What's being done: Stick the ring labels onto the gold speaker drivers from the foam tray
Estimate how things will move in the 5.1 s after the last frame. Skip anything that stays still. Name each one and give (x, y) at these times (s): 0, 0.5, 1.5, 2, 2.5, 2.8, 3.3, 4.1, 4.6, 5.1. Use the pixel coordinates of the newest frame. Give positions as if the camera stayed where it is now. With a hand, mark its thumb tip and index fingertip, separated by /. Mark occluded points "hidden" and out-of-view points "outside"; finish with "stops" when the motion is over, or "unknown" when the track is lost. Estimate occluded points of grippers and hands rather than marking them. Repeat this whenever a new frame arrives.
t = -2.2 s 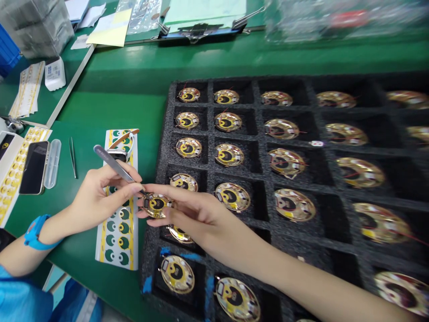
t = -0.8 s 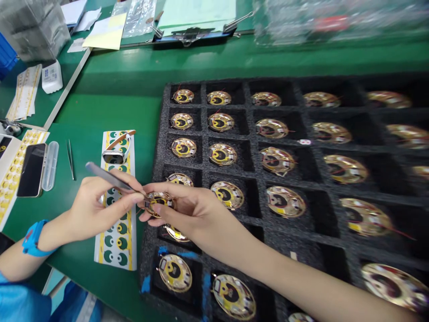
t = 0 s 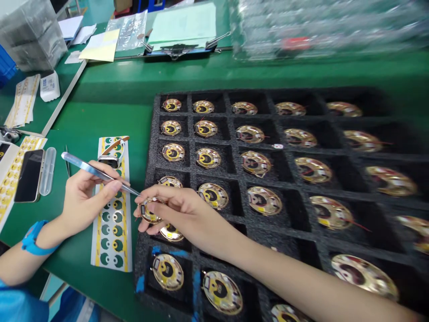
metal tweezers: (99, 174) (99, 167) (86, 159) (96, 165) (100, 174) (103, 171) (110, 183) (105, 172) (111, 199) (103, 180)
gold speaker driver: (152, 210) (151, 209) (247, 145) (276, 251) (276, 251) hidden hidden hidden hidden hidden
gold speaker driver: (265, 200) (265, 200) (265, 200) (265, 200) (200, 183) (145, 186) (150, 189) stops
left hand: (123, 182)/(117, 179) (121, 174)/(113, 172) (110, 167)/(104, 161) (118, 175)/(111, 168) (118, 182)/(115, 177) (120, 178)/(120, 177) (131, 192)/(136, 189) (128, 181)/(126, 182) (136, 200)/(145, 201) (126, 186)/(127, 189)
right hand: (139, 207)/(136, 206) (143, 213)/(134, 203) (238, 164)/(222, 139) (287, 223)/(269, 218) (189, 176)/(205, 174) (144, 189)/(131, 176) (149, 192)/(133, 180) (146, 200)/(135, 184) (149, 203)/(135, 182) (145, 200)/(136, 181)

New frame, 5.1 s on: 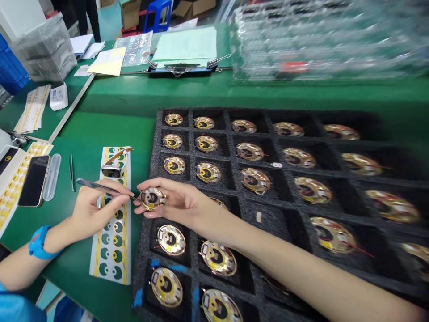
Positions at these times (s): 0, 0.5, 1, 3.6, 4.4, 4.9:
metal tweezers: (106, 189) (126, 203) (134, 218) (97, 111) (89, 173) (103, 187)
gold speaker driver: (152, 199) (154, 188) (152, 193) (153, 195) (149, 201) (149, 200)
left hand: (127, 196)/(129, 200) (126, 201)/(138, 196) (137, 205)/(144, 205) (104, 108)/(101, 108) (93, 158)/(98, 174) (117, 195)/(115, 190)
right hand: (145, 211)/(137, 192) (153, 188)/(143, 175) (151, 198)/(140, 180) (146, 200)/(135, 188) (145, 202)/(134, 188) (145, 207)/(134, 189)

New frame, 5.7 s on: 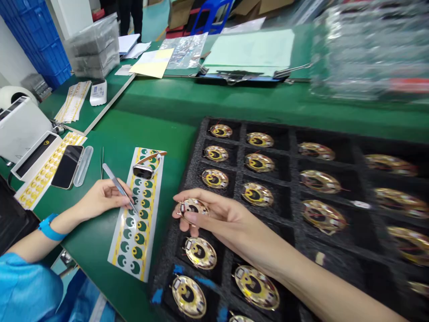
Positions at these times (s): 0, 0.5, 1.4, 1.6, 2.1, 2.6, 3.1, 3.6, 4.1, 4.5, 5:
metal tweezers: (120, 188) (112, 223) (114, 229) (115, 234) (104, 214) (147, 192) (141, 184) (148, 181) (148, 177) stops
gold speaker driver: (194, 210) (193, 212) (191, 212) (165, 219) (135, 216) (176, 218) (178, 221) stops
yellow ring label: hidden (137, 253) (137, 253) (137, 253) (126, 252) (186, 236) (179, 219) stops
left hand: (133, 202)/(130, 198) (125, 238)/(124, 235) (130, 242)/(128, 245) (131, 251)/(126, 255) (117, 235)/(114, 233) (170, 208)/(158, 202) (163, 199)/(151, 193) (170, 203)/(163, 193) (167, 200)/(164, 192) (168, 199)/(165, 191) (170, 199)/(166, 192)
right hand: (177, 212)/(172, 201) (180, 212)/(173, 205) (176, 214)/(170, 203) (151, 220)/(145, 212) (132, 222)/(123, 210) (174, 231)/(158, 206) (175, 231)/(158, 207) (177, 237)/(155, 206) (178, 237)/(152, 206) (175, 236)/(151, 203) (174, 232)/(153, 200)

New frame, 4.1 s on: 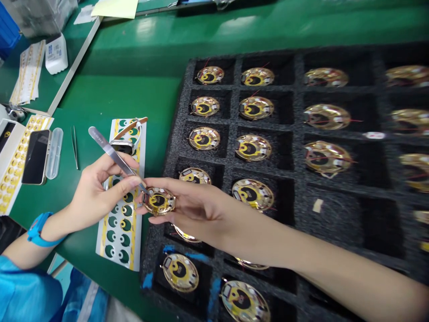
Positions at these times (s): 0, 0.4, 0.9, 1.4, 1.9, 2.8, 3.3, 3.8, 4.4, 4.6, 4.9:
metal tweezers: (116, 157) (116, 156) (116, 156) (116, 187) (98, 153) (80, 134) (72, 135) (80, 151) (102, 164) (104, 164) (107, 166)
gold speaker driver: (159, 200) (159, 200) (159, 200) (162, 201) (161, 205) hidden (322, 218) stops
gold speaker driver: (328, 157) (328, 157) (328, 157) (328, 157) (328, 157) (328, 157) (328, 157) (321, 137) (137, 191) stops
yellow ring label: (158, 202) (157, 202) (158, 201) (160, 202) (160, 208) hidden (317, 217) stops
left hand: (142, 181)/(137, 172) (143, 180)/(138, 170) (145, 179)/(140, 172) (146, 205)/(152, 203) (123, 165)/(113, 156) (102, 145)/(98, 139) (96, 150)/(94, 144) (102, 170)/(106, 165) (118, 180)/(120, 176) (123, 180)/(124, 178) (127, 180)/(125, 179)
right hand: (159, 220)/(126, 190) (156, 219)/(126, 187) (154, 216)/(129, 182) (146, 206)/(134, 200) (149, 199)/(136, 198) unknown

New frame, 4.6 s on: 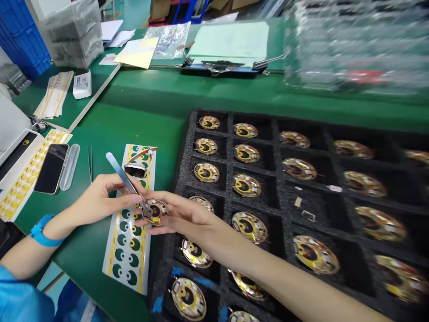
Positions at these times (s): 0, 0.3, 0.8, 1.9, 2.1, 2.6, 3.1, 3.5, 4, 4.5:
metal tweezers: (127, 182) (130, 184) (99, 212) (104, 232) (90, 256) (108, 197) (111, 200) (106, 198) stops
gold speaker driver: (155, 211) (157, 211) (162, 215) (147, 222) (146, 220) (151, 221) (150, 228) (149, 227) stops
yellow ring label: hidden hidden (135, 248) (133, 265) outside (150, 231) (151, 233) (148, 229) stops
left hand: (144, 199)/(144, 197) (150, 200)/(145, 198) (118, 223)/(116, 219) (122, 251)/(119, 253) (97, 262)/(93, 262) (124, 205)/(120, 202) (129, 210)/(128, 208) (125, 207)/(123, 206) stops
right hand: (154, 217)/(137, 197) (153, 218)/(141, 199) (145, 220)/(145, 206) (144, 223)/(130, 222) (142, 224)/(130, 222) (148, 232)/(134, 209) (150, 241)/(133, 216) (151, 239)/(133, 217) (145, 239)/(134, 216) (146, 238)/(135, 215)

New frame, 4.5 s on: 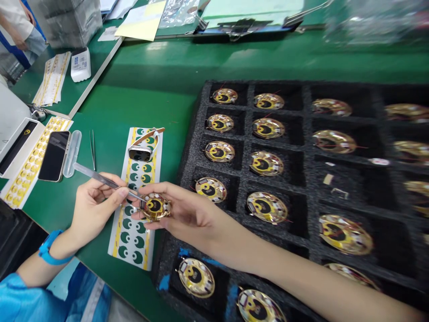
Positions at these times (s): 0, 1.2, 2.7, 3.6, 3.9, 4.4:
left hand: (130, 189)/(125, 188) (133, 190)/(129, 194) stops
right hand: (150, 219)/(139, 198) (147, 214)/(139, 197) (153, 216)/(138, 196) (154, 210)/(139, 196) (147, 211)/(138, 196) (144, 207)/(140, 198)

